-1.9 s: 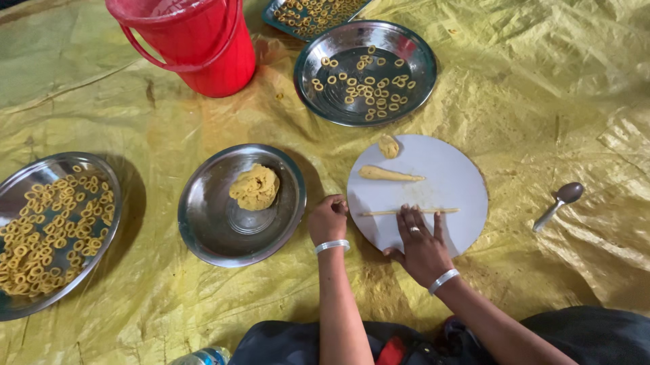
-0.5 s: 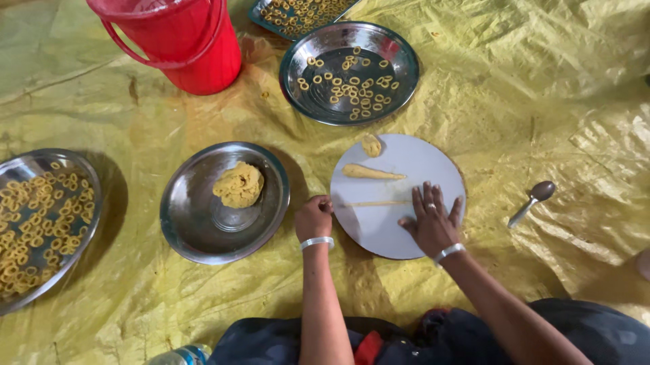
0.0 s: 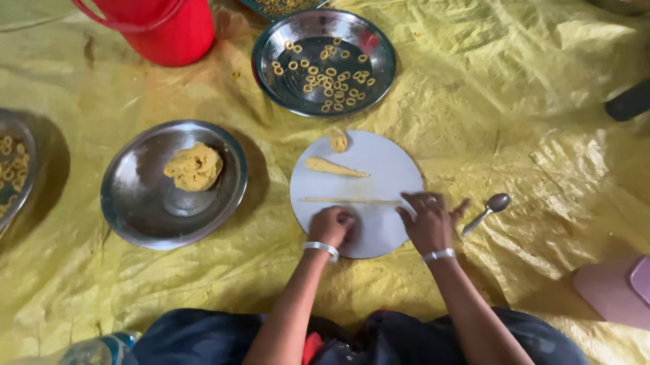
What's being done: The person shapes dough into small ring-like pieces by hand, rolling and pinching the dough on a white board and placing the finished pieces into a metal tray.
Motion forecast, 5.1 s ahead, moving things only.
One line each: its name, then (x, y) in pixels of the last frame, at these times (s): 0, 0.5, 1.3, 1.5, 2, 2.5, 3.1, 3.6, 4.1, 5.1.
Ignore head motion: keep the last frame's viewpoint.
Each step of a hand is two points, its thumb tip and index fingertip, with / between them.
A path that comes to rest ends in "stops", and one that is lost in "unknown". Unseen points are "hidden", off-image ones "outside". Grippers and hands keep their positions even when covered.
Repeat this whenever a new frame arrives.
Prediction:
small dough ring: hidden hidden (364, 216) (365, 215) hidden hidden (369, 232) (368, 220) (368, 226) hidden
left hand: (352, 218)/(350, 214) (354, 208)/(356, 208) (361, 212)/(361, 209) (362, 210)/(364, 212) (360, 218)/(362, 196) (363, 221)/(353, 183) (367, 226)/(348, 183) (364, 216)/(363, 201) (364, 219)/(365, 218) (346, 135)/(350, 139)
right hand: (398, 211)/(402, 199) (378, 224)/(381, 222) (370, 219)/(372, 207) (372, 218)/(376, 204) (372, 223)/(377, 210) (371, 221)/(375, 212) (377, 223)/(370, 219) (403, 214)/(382, 201) (398, 208)/(399, 190) (399, 212)/(393, 202)

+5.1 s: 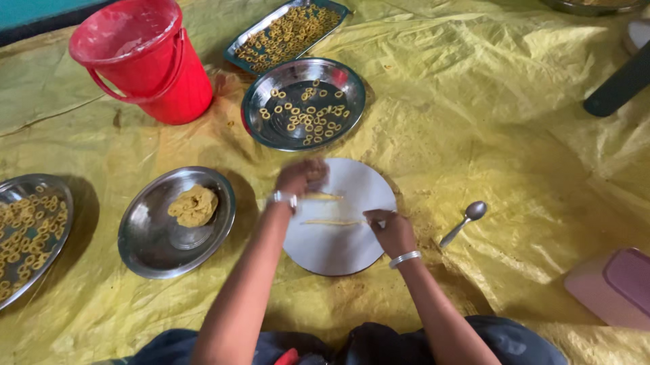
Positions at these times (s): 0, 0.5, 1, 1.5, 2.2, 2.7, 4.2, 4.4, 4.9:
thin dough strand: (333, 222) (333, 222) (328, 218) (335, 213) (337, 216) (336, 213) (334, 215) (337, 219) (344, 214)
left hand: (315, 158)/(321, 162) (337, 243)/(342, 233) (330, 231)/(335, 228) (339, 223)/(339, 214) (340, 220)/(344, 224) (342, 223)/(346, 229) (344, 229)/(347, 238) (344, 231)/(348, 239) (344, 229)/(348, 228)
right hand: (372, 221)/(366, 213) (361, 226)/(362, 213) (353, 230)/(355, 227) (347, 225)/(352, 222) (351, 226)/(352, 219) (348, 225)/(349, 214) (349, 229)/(342, 225) (351, 230)/(347, 228) (372, 210)/(368, 193)

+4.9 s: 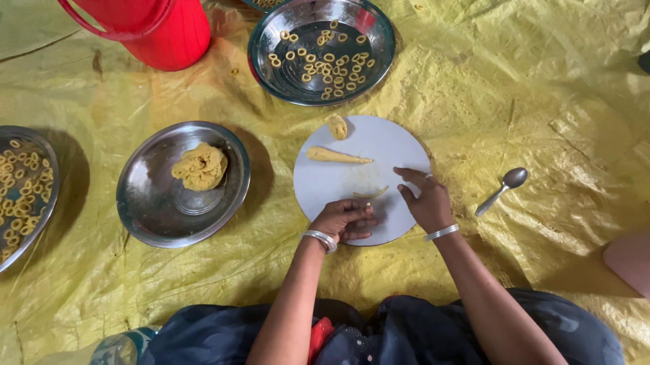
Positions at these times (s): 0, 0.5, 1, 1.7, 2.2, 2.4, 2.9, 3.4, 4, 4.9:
thin dough strand: (371, 195) (371, 195) (371, 195) (368, 197) (365, 192) (369, 190) (370, 192) (372, 200) (379, 195) (389, 188)
small dough ring: hidden hidden hidden hidden hidden (373, 200) (373, 202) (371, 209) (371, 227) (361, 200)
left hand: (367, 208)/(369, 206) (342, 143)/(353, 144) (333, 179)/(336, 179) (368, 203)/(371, 213) (363, 193)/(366, 191) (367, 193)/(370, 195) (368, 193)/(370, 197) (366, 202)/(364, 178) (369, 220)/(370, 189) (360, 198)/(359, 186)
right hand: (399, 187)/(396, 169) (403, 181)/(399, 169) (401, 189)/(394, 182) (383, 195)/(383, 189) (385, 202)/(384, 190) (383, 199)/(384, 187) (378, 202)/(379, 185) (372, 206)/(375, 191) (374, 219)/(372, 212) (397, 192)/(395, 176)

